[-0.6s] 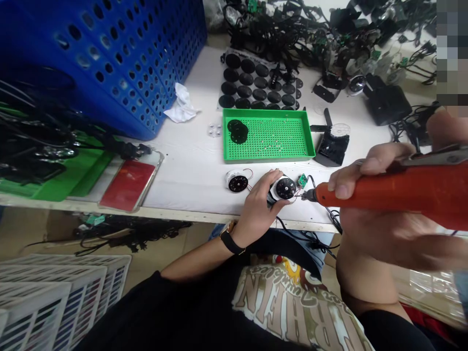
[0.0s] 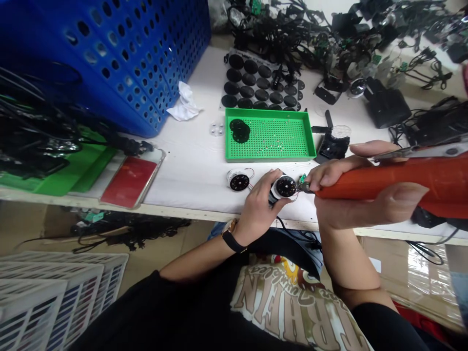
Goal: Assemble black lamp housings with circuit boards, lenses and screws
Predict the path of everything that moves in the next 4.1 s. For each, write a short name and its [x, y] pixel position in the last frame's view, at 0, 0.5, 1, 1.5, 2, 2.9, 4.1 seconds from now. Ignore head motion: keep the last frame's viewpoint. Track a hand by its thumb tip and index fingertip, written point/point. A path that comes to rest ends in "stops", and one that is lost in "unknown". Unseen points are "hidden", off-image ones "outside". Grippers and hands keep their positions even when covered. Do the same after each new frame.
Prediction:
orange electric screwdriver: [399, 185] [393, 183] [393, 175] [399, 172] [399, 181] [394, 179] [452, 177]
right hand: [403, 191]/[341, 132] [397, 183]/[352, 150] [359, 169]/[334, 156] [364, 164]/[347, 149] [377, 173]/[358, 152] [363, 175]/[337, 164] [411, 178]/[379, 156]

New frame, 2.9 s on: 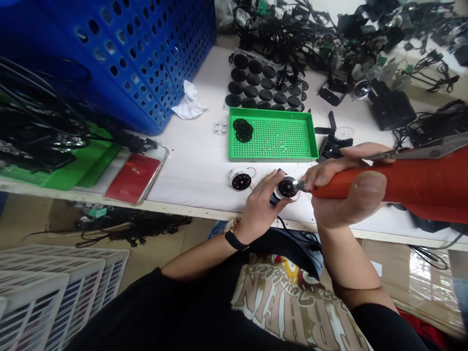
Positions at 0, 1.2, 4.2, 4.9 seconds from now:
orange electric screwdriver: [399, 181] outside outside outside
right hand: [368, 176]/[342, 164] [416, 181]/[384, 157] [443, 223]/[429, 202] [409, 224]/[394, 200]

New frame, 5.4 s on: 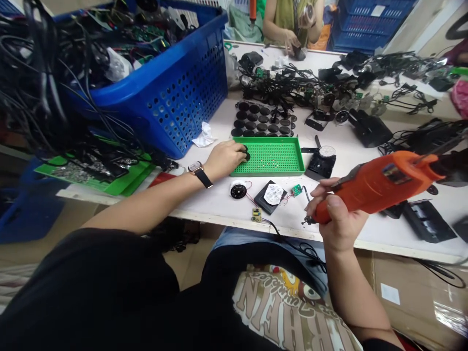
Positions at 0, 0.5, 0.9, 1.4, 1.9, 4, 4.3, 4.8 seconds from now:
orange electric screwdriver: [373, 187] [337, 164] [338, 163] [359, 174] [357, 178] [323, 189] [319, 179] [309, 177]
lamp module with circuit board and cord: [273, 194] [275, 193] [273, 189] [270, 184] [270, 182] [266, 189] stops
black perforated disc: [244, 155] [276, 188] [274, 186] [234, 173] [270, 188] [276, 192] stops
left hand: [249, 158]/[247, 162] [270, 201]/[280, 186] [283, 201]/[281, 173] [242, 179]/[234, 161] [276, 197]/[271, 177] [282, 200]/[277, 183] stops
right hand: [325, 195]/[324, 185] [280, 184]/[290, 176] [288, 178]/[301, 168] [316, 176]/[321, 170] [333, 166]/[333, 168] [293, 201]/[296, 177] [317, 166]/[303, 165] unknown

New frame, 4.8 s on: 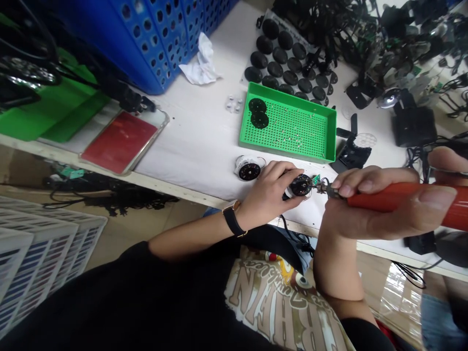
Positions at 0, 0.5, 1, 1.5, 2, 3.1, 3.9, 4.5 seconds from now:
orange electric screwdriver: [419, 209] [397, 199] [402, 198] [438, 191] outside stops
lamp module with circuit board and cord: [299, 187] [298, 188] [297, 188] [302, 186] [322, 191] outside outside [449, 267]
black perforated disc: [301, 184] [302, 185] [302, 185] [301, 183] [301, 184] [416, 242] [441, 253] [388, 212]
black lamp housing with clear lens: [353, 157] [353, 157] [353, 157] [353, 157] [353, 157] [353, 157] [373, 176] [312, 198]
left hand: [304, 195]/[306, 174] [304, 196]/[305, 174] [305, 196]/[306, 176] [299, 201]/[309, 159] [302, 201]/[303, 165] [383, 219]/[361, 197] [374, 203]/[368, 181] [324, 195]/[319, 176]

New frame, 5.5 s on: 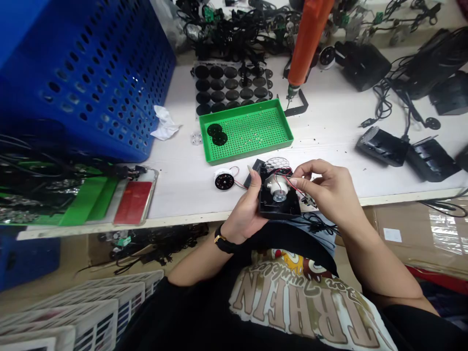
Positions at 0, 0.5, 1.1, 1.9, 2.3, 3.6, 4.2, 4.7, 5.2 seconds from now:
lamp module with circuit board and cord: [277, 188] [277, 186] [278, 187] [280, 189] [279, 190] [272, 175] [268, 180] [263, 177] [268, 174]
black lamp housing with clear lens: [278, 194] [278, 193] [278, 193] [281, 195] [279, 195] [272, 175] [266, 177] [265, 173] [268, 172]
left hand: [258, 162]/[291, 172] [258, 161]/[288, 171] [259, 160]/[288, 172] [271, 163]/[288, 171] [279, 170]/[286, 173] [270, 158]/[272, 154] [264, 161]/[264, 150] [252, 152]/[260, 143] [254, 149]/[269, 149]
right hand: [289, 180]/[292, 181] [288, 176]/[291, 180] [288, 176]/[290, 181] [294, 179]/[293, 184] [291, 181]/[292, 185] [294, 198]/[299, 174] [286, 196]/[273, 195] [281, 185]/[269, 192] [278, 188]/[280, 183]

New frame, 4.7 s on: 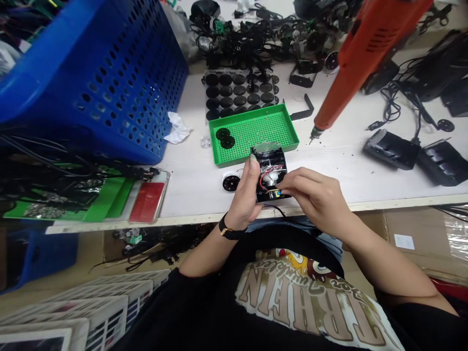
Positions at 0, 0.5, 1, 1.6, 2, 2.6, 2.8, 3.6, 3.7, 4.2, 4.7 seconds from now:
lamp module with circuit board and cord: [269, 178] [274, 176] [277, 176] [263, 179] [263, 179] [260, 178] [260, 175] [257, 172] [256, 169] stops
black lamp housing with clear lens: [271, 175] [274, 174] [276, 176] [263, 172] [259, 174] [256, 172] [256, 171] [250, 167] [250, 164] stops
left hand: [259, 155]/[266, 146] [260, 152]/[275, 152] [261, 155]/[280, 156] [282, 188]/[258, 150] [284, 190]/[236, 150] [282, 182]/[234, 151] [277, 182]/[243, 151] [280, 174]/[222, 148] [278, 171]/[228, 143] [277, 169]/[229, 140] [276, 172]/[253, 146]
right hand: [287, 186]/[274, 193] [284, 190]/[285, 185] [268, 205]/[262, 180] [305, 203]/[300, 188] [292, 198]/[288, 191] [290, 198]/[280, 188] [289, 196]/[275, 185] [285, 187]/[273, 184] [287, 187]/[274, 183] [287, 186]/[274, 181] [279, 197]/[276, 174]

